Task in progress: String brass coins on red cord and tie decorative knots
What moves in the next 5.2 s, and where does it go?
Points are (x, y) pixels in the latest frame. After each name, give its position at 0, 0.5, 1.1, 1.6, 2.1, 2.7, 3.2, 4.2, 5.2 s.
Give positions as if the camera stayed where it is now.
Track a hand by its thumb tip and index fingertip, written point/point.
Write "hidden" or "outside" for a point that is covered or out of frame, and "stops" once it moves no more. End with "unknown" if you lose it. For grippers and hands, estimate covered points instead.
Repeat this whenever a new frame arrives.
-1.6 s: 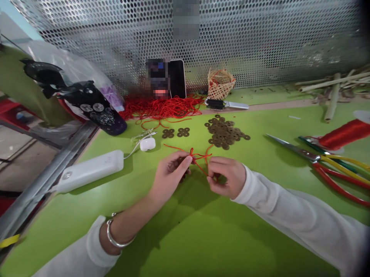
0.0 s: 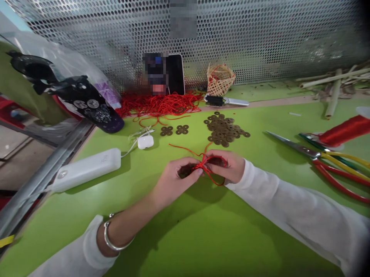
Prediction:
brass coin charm strung on red cord: (191, 168) (191, 166) (195, 168) (196, 170) (196, 168) (197, 167) (201, 163) (203, 163) (192, 171)
left hand: (203, 171)/(205, 171) (201, 168)/(198, 157) (201, 172)/(202, 163) (204, 175)/(202, 166) (203, 174)/(200, 164) (203, 175)/(201, 160) (198, 168)/(197, 163) (183, 153)/(189, 163) (204, 175)/(202, 173)
right hand: (204, 168)/(202, 165) (206, 166)/(207, 164) (202, 163)/(206, 168) (203, 164)/(207, 169) (205, 163)/(208, 167) (208, 159)/(212, 163) (211, 156)/(214, 161) (213, 158)/(211, 157) (209, 177)/(202, 160)

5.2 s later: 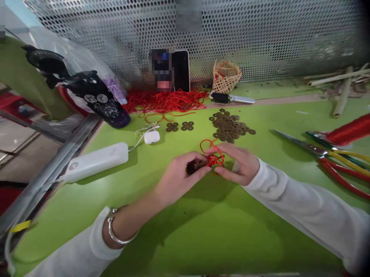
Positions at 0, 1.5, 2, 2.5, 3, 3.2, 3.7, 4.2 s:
brass coin charm strung on red cord: (199, 164) (196, 159) (182, 158) (171, 155) (165, 150) (166, 155) (170, 158) (171, 161)
left hand: (211, 168)/(209, 167) (202, 154)/(202, 163) (187, 157)/(187, 162) (173, 155)/(173, 159) (173, 149)/(173, 148) (177, 152)/(177, 151) (182, 157)/(181, 157) (184, 159)/(182, 159)
right hand: (216, 170)/(210, 153) (208, 159)/(205, 151) (184, 153)/(185, 136) (172, 150)/(175, 151) (180, 141)/(182, 150) (198, 136)/(195, 140) (203, 130)/(201, 138) (202, 134)/(198, 140)

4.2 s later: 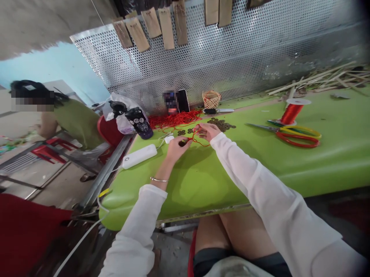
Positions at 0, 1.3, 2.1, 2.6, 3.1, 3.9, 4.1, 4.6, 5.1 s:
left hand: (192, 141)/(190, 143) (189, 141)/(190, 142) (191, 143)/(192, 143) (191, 142)/(192, 144) (197, 147)/(197, 148) (188, 135)/(187, 140) (185, 134)/(186, 138) stops
right hand: (198, 123)/(197, 128) (190, 141)/(190, 139) (193, 140)/(193, 140) (192, 135)/(193, 135) (203, 119)/(200, 123) (191, 140)/(194, 141) (193, 140)/(194, 141) (193, 143)/(195, 144) (191, 145)/(194, 145)

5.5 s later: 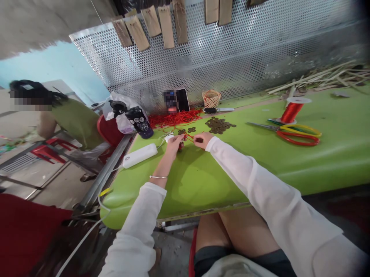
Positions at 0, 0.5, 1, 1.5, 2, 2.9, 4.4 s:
left hand: (186, 134)/(185, 139) (186, 134)/(185, 137) (192, 138)/(192, 138) (192, 138)/(189, 136) (190, 137)/(189, 139) (192, 139)/(191, 141) (183, 134)/(184, 136)
right hand: (190, 144)/(195, 144) (189, 142)/(193, 145) (190, 137)/(190, 137) (191, 134)/(193, 135) (191, 139)/(192, 137) (194, 139)/(190, 137) (169, 170)/(171, 170)

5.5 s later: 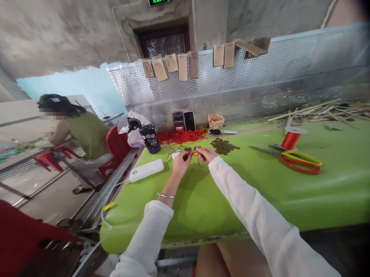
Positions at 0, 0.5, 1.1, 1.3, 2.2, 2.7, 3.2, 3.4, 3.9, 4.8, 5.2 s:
brass coin charm strung on red cord: (188, 156) (194, 163) (192, 157) (191, 158) (192, 158) (193, 159) (194, 158) (194, 159) (190, 156) (186, 154) (187, 154)
left hand: (192, 154)/(192, 156) (197, 158)/(196, 158) (196, 154)/(194, 157) (194, 152)/(194, 156) (195, 153)/(195, 156) (198, 157)/(197, 158) (199, 156)/(198, 160) (200, 158)/(198, 161) (195, 153)/(194, 158) (189, 149)/(190, 151) (192, 151)/(191, 152)

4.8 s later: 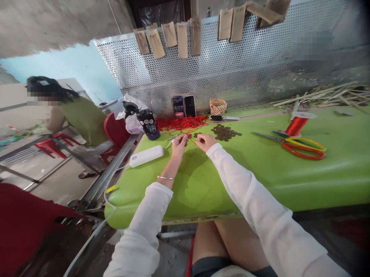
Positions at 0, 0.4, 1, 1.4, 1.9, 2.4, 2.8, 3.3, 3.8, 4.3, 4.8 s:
brass coin charm strung on red cord: (185, 140) (186, 140) (190, 144) (190, 145) (190, 141) (191, 146) (191, 145) (189, 146) (190, 145) stops
left hand: (188, 135)/(189, 137) (191, 136)/(191, 138) (193, 138)/(194, 140) (194, 139)/(195, 140) (196, 140)/(192, 139) (193, 140)/(194, 142) (194, 139)/(195, 143) (195, 138)/(194, 144) (196, 139)/(195, 141) (192, 137)/(193, 140) (195, 142)/(195, 142)
right hand: (196, 142)/(201, 143) (196, 142)/(202, 145) (195, 137)/(195, 139) (195, 137)/(194, 140) (194, 137)/(194, 139) (196, 140)/(193, 138) (197, 139)/(194, 137) (193, 139)/(193, 137) (201, 130)/(200, 132) (195, 140)/(194, 141) (194, 137)/(195, 142)

